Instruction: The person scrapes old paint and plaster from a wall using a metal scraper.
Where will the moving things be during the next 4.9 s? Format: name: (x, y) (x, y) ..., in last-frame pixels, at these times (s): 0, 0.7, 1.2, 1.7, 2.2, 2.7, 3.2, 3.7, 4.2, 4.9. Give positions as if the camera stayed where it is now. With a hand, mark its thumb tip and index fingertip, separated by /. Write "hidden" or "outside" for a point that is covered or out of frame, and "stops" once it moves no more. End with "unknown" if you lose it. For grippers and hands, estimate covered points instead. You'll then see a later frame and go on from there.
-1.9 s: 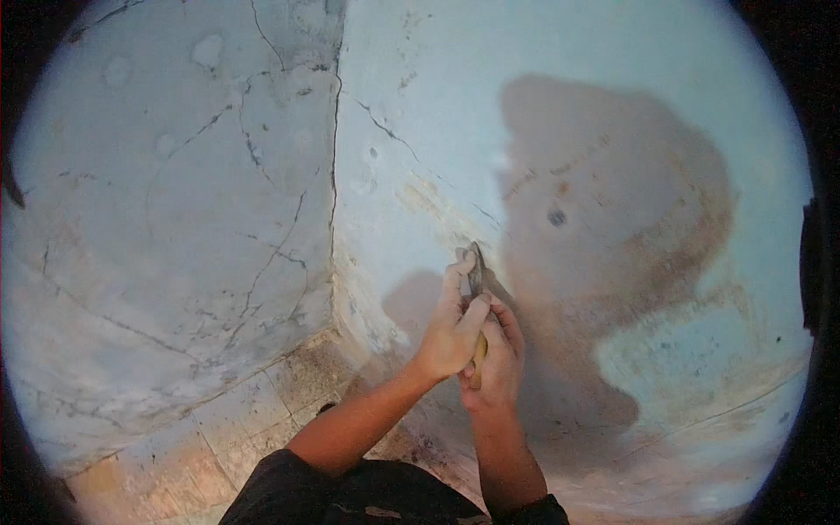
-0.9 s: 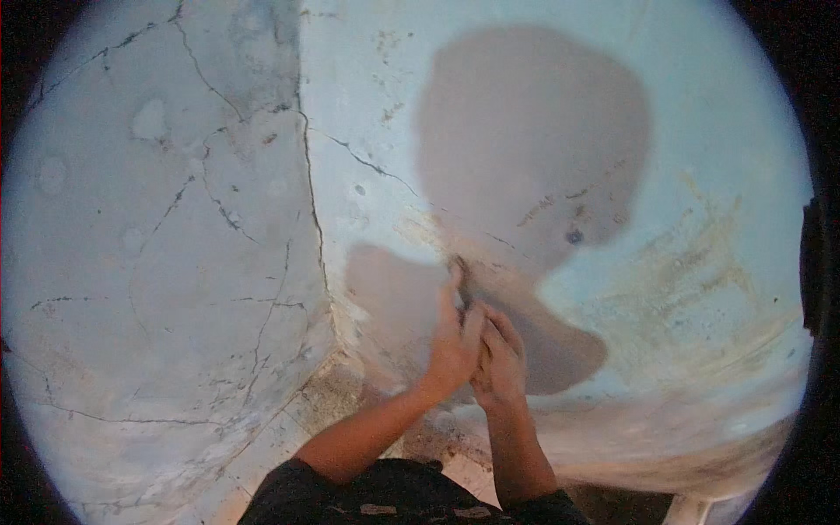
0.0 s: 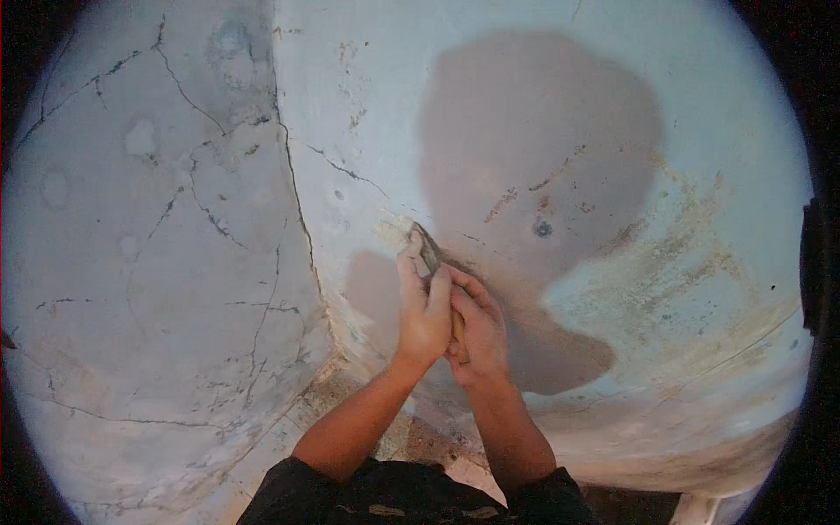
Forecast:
metal scraper with yellow handle: (440, 276) (476, 308) (465, 289) (579, 364) (474, 282) (457, 279) (603, 409) (591, 400) (607, 419) (602, 412)
left hand: (439, 275)/(424, 249) (477, 308)/(459, 271) (468, 289)/(448, 251) (589, 369)/(562, 320) (483, 283)/(454, 240) (471, 282)/(443, 240) (617, 414)/(592, 372) (604, 407)/(579, 373) (612, 423)/(597, 385) (604, 415)/(591, 384)
right hand: (458, 296)/(446, 283) (481, 315)/(474, 303) (479, 303)/(467, 289) (594, 375)/(581, 351) (491, 288)/(478, 272) (478, 292)/(463, 277) (613, 414)/(603, 400) (600, 418)/(594, 402) (612, 432)/(603, 418) (607, 421)/(597, 405)

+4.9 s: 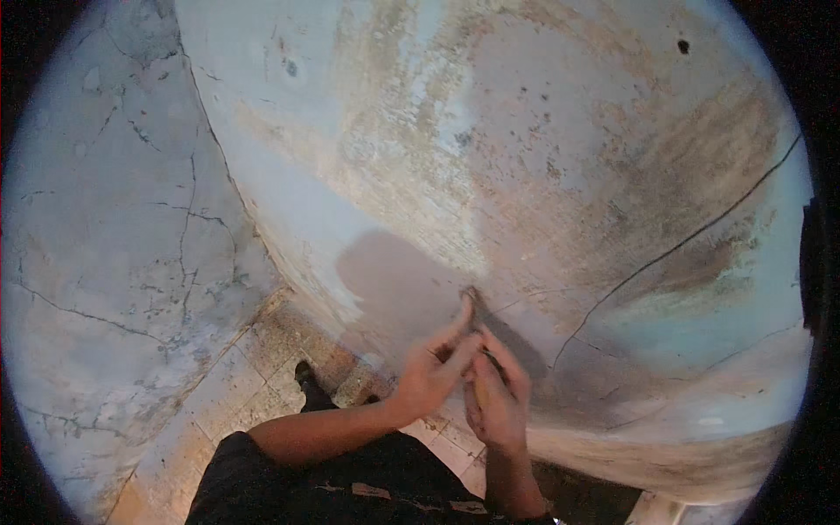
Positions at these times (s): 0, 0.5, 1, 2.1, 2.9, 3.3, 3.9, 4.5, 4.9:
metal scraper with yellow handle: (475, 341) (460, 314) (435, 311) (481, 341) (458, 311) (433, 293) (414, 287) (379, 251) (318, 202)
left hand: (476, 345)/(464, 300) (465, 320)/(453, 280) (425, 304)/(424, 280) (486, 359)/(466, 297) (463, 335)/(440, 279) (441, 309)/(424, 275) (407, 285)/(406, 266) (376, 253)/(378, 234) (313, 199)/(327, 211)
right hand: (478, 355)/(471, 331) (467, 332)/(459, 317) (446, 335)/(447, 312) (486, 349)/(481, 316) (472, 334)/(461, 309) (444, 319)/(430, 299) (414, 303)/(404, 281) (385, 267)/(374, 252) (319, 215)/(312, 205)

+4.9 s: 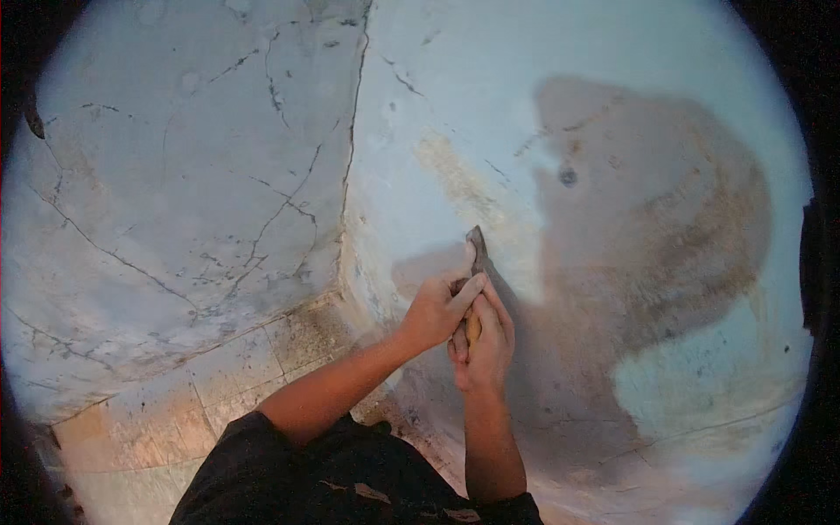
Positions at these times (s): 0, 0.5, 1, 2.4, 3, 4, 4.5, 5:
metal scraper with yellow handle: (476, 278) (397, 179) (464, 281) (510, 343) (409, 202) (544, 416) (525, 376) (447, 264)
left hand: (476, 276)/(477, 286) (401, 177)/(412, 179) (469, 284)/(462, 281) (513, 347)/(505, 316) (412, 203)/(409, 211) (548, 423)/(545, 384) (529, 384)/(522, 345) (452, 268)/(450, 249)
right hand: (480, 295)/(466, 276) (399, 186)/(388, 183) (471, 298)/(461, 284) (518, 362)/(504, 342) (415, 211)/(405, 203) (548, 435)/(539, 418) (528, 396)/(521, 376) (450, 283)/(443, 270)

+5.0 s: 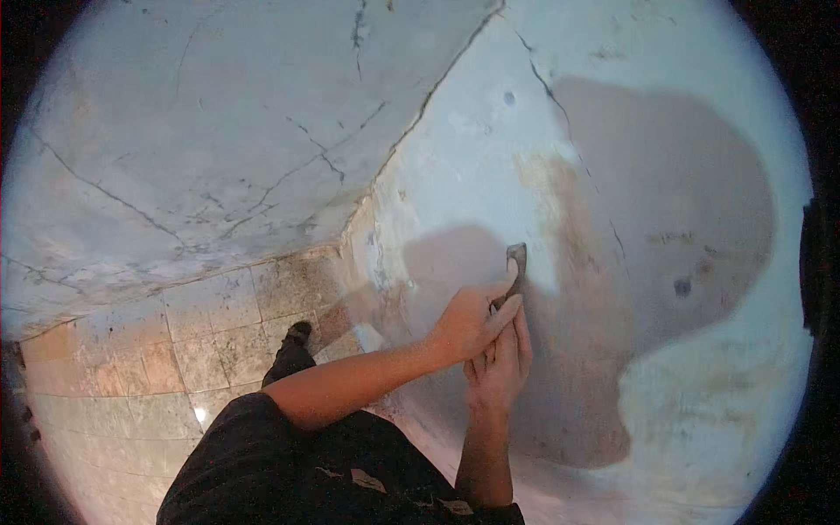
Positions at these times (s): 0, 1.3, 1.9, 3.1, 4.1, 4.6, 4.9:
metal scraper with yellow handle: (509, 294) (557, 438) (549, 338) (553, 455) (505, 268) (501, 279) (541, 407)
left hand: (516, 302)/(513, 275) (560, 448)/(565, 406) (552, 348)/(547, 333) (554, 460)/(554, 443) (508, 275)/(503, 276) (505, 285)/(502, 256) (547, 414)/(536, 407)
right hand: (510, 319)/(501, 297) (560, 457)/(553, 435) (552, 368)/(544, 336) (553, 472)/(548, 450) (510, 294)/(498, 271) (509, 307)/(496, 287) (543, 430)/(532, 411)

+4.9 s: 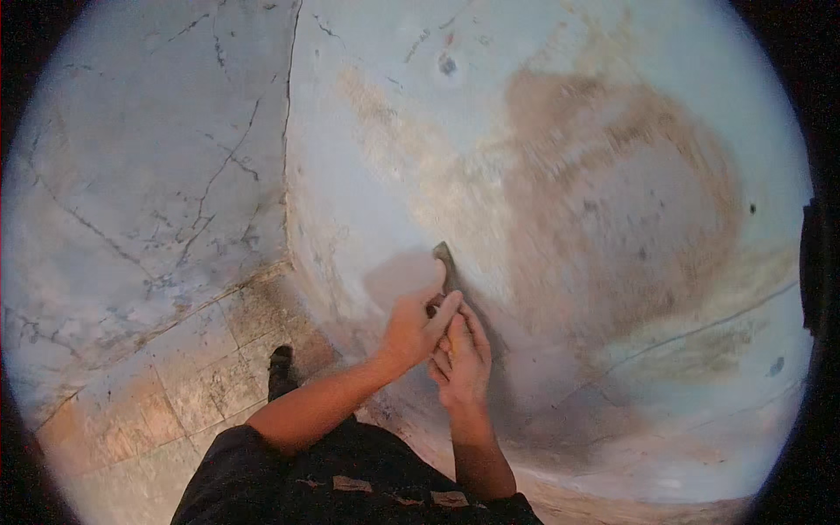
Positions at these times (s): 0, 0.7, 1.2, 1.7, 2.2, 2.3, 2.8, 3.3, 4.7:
metal scraper with yellow handle: (449, 293) (478, 329) (416, 250) (343, 154) (364, 190) (394, 224) (500, 370) (464, 315) (426, 283)
left hand: (456, 296)/(448, 297) (482, 332)/(475, 320) (424, 250)/(426, 260) (345, 151)/(346, 165) (368, 187)/(364, 185) (399, 224)/(394, 218) (508, 375)/(501, 344) (472, 319)/(465, 301) (434, 285)/(428, 293)
right hand: (459, 315)/(445, 303) (485, 354)/(471, 332) (420, 271)/(409, 253) (340, 160)/(339, 159) (369, 204)/(358, 198) (401, 243)/(389, 234) (506, 392)/(495, 372) (473, 342)/(462, 323) (436, 304)/(422, 293)

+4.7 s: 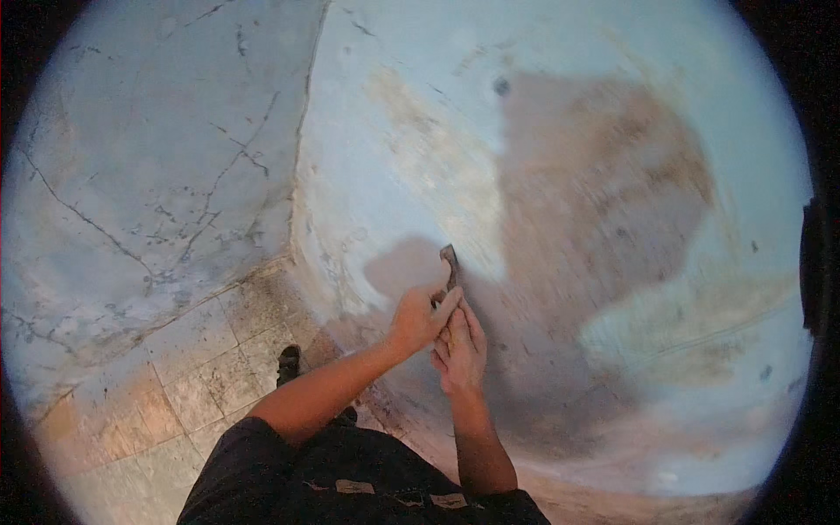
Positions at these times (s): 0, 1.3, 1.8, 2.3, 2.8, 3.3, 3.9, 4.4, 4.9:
metal scraper with yellow handle: (450, 289) (377, 194) (368, 182) (495, 343) (475, 300) (360, 160) (418, 246) (505, 364) (442, 274)
left hand: (458, 292)/(450, 299) (380, 195)/(377, 204) (371, 182)/(369, 188) (503, 348)/(494, 322) (482, 301)/(475, 305) (363, 157)/(361, 172) (427, 249)/(417, 251) (511, 370)/(502, 337) (449, 274)/(443, 261)
right hand: (460, 310)/(445, 298) (380, 208)/(372, 201) (371, 197)/(363, 191) (504, 365)/(489, 349) (482, 324)/(467, 307) (364, 174)/(354, 171) (428, 265)/(413, 259) (509, 383)/(493, 369) (449, 296)/(436, 283)

